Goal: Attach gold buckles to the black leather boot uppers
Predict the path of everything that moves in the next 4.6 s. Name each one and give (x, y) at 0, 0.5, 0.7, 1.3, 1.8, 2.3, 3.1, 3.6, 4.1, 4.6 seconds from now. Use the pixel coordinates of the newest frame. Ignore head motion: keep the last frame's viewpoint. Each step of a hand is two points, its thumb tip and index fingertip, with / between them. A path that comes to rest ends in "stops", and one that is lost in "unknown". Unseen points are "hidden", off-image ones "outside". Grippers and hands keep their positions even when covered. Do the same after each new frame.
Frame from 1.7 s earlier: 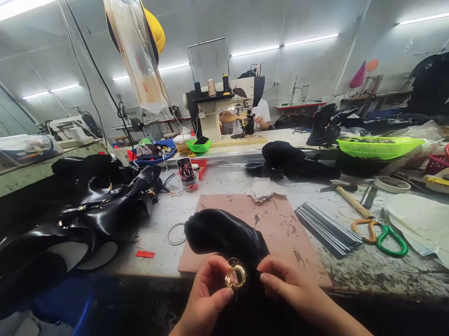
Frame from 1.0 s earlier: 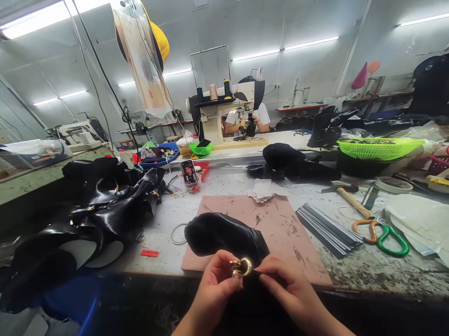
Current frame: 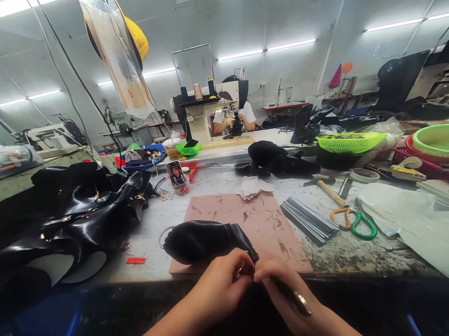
black leather boot upper: (217, 246) (220, 246) (219, 246) (219, 246) (218, 246) (224, 249) (233, 243) stops
gold ring buckle: (238, 280) (240, 274) (239, 276) (240, 277) (239, 282) (249, 278) (267, 279) (255, 270) (256, 267) (252, 265)
left hand: (248, 282)/(255, 276) (251, 277)/(246, 278) (249, 280)/(241, 277) (250, 282)/(243, 280) (248, 282)/(240, 282) (249, 282)/(243, 276) (267, 276)/(268, 270) (262, 276)/(266, 263) (260, 272)/(265, 266) (260, 269)/(256, 264)
right hand: (265, 279)/(257, 280) (255, 253)/(243, 238) (253, 248)/(240, 245) (245, 258)/(245, 258) (254, 269)/(247, 276) (270, 307)/(263, 287) (303, 286)/(289, 289) (271, 268)/(272, 275) (277, 276)/(271, 274) (275, 296)/(262, 282)

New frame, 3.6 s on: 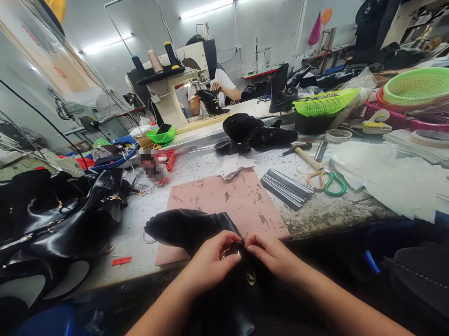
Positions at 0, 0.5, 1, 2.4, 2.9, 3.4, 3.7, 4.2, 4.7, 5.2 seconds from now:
left hand: (238, 258)/(242, 243) (236, 254)/(241, 247) (237, 250)/(234, 246) (237, 262)/(244, 255) (235, 261)/(238, 253) (236, 258)/(235, 251) (239, 262)/(230, 252) (236, 262)/(230, 253) (236, 261)/(226, 253) (236, 260)/(226, 255)
right hand: (248, 246)/(249, 253) (252, 254)/(246, 254) (251, 273)/(239, 262) (245, 253)/(244, 248) (242, 265)/(236, 252) (237, 258)/(236, 250) (236, 248)/(238, 254) (234, 244)/(237, 250) (232, 242)/(235, 248) (232, 236)/(234, 245)

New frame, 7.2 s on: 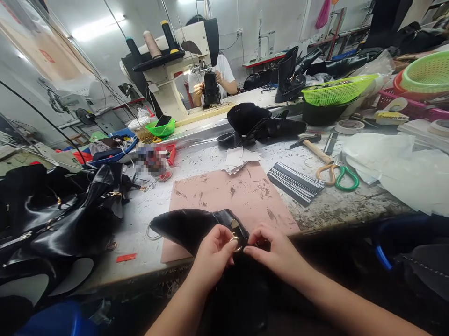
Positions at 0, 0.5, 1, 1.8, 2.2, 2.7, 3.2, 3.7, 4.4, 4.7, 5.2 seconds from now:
gold ring buckle: (236, 244) (240, 247) (242, 245) (237, 237) (235, 241) (233, 244) (230, 247) (226, 253) (223, 257) (222, 258) (228, 252)
left hand: (240, 239)/(233, 241) (240, 245)/(236, 248) (243, 243)/(239, 247) (239, 237)/(236, 243) (242, 246)/(235, 243) (245, 255)/(233, 249) (241, 261)/(240, 254) (243, 262)/(247, 254) (239, 267)/(240, 257) (238, 268)/(236, 264) (238, 265)/(229, 259)
right hand: (246, 249)/(252, 249) (248, 252)/(260, 251) (242, 260)/(246, 237) (242, 238)/(248, 239) (239, 236)/(238, 242) (239, 235)/(239, 243) (238, 239)/(237, 245) (248, 259)/(247, 253) (247, 258)/(244, 258) (247, 259)/(237, 256) (236, 247)/(239, 252)

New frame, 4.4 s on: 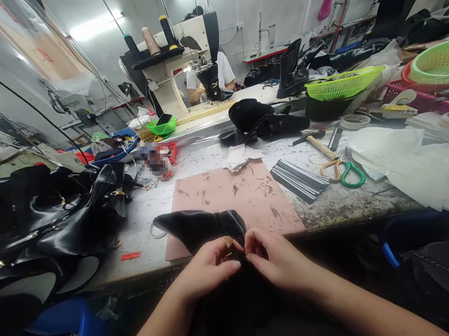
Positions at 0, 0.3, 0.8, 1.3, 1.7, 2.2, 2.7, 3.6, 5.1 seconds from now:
black leather boot upper: (212, 231) (212, 232) (212, 230) (212, 229) (211, 228) (210, 230) (210, 228) (120, 208) hidden
gold ring buckle: (227, 255) (226, 256) (232, 250) (230, 252) (230, 251) (227, 251) (226, 251) (197, 186) hidden
left hand: (243, 265)/(245, 255) (242, 266)/(240, 262) (243, 263)/(233, 257) (242, 263)/(233, 255) (245, 263)/(230, 255) (242, 255)/(240, 247) (236, 262)/(234, 250) (132, 252)/(124, 259) unknown
right hand: (251, 256)/(249, 256) (251, 257)/(241, 254) (240, 245)/(243, 250) (236, 242)/(237, 247) (237, 234)/(237, 236) (249, 257)/(249, 249) (255, 246)/(255, 246) (200, 162)/(194, 148) (248, 144)/(247, 147)

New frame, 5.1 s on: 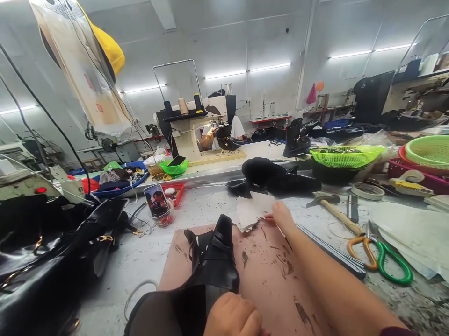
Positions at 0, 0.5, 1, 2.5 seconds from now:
black leather boot upper: hidden (196, 301) (196, 301) (220, 281)
beige heel stiffener sheet: (251, 211) outside outside hidden

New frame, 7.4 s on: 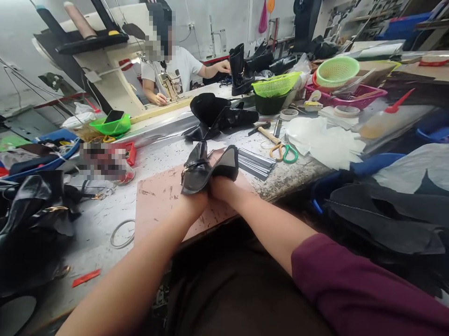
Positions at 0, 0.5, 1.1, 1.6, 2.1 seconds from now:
black leather boot upper: hidden (206, 170) (170, 201) (160, 199) (158, 204)

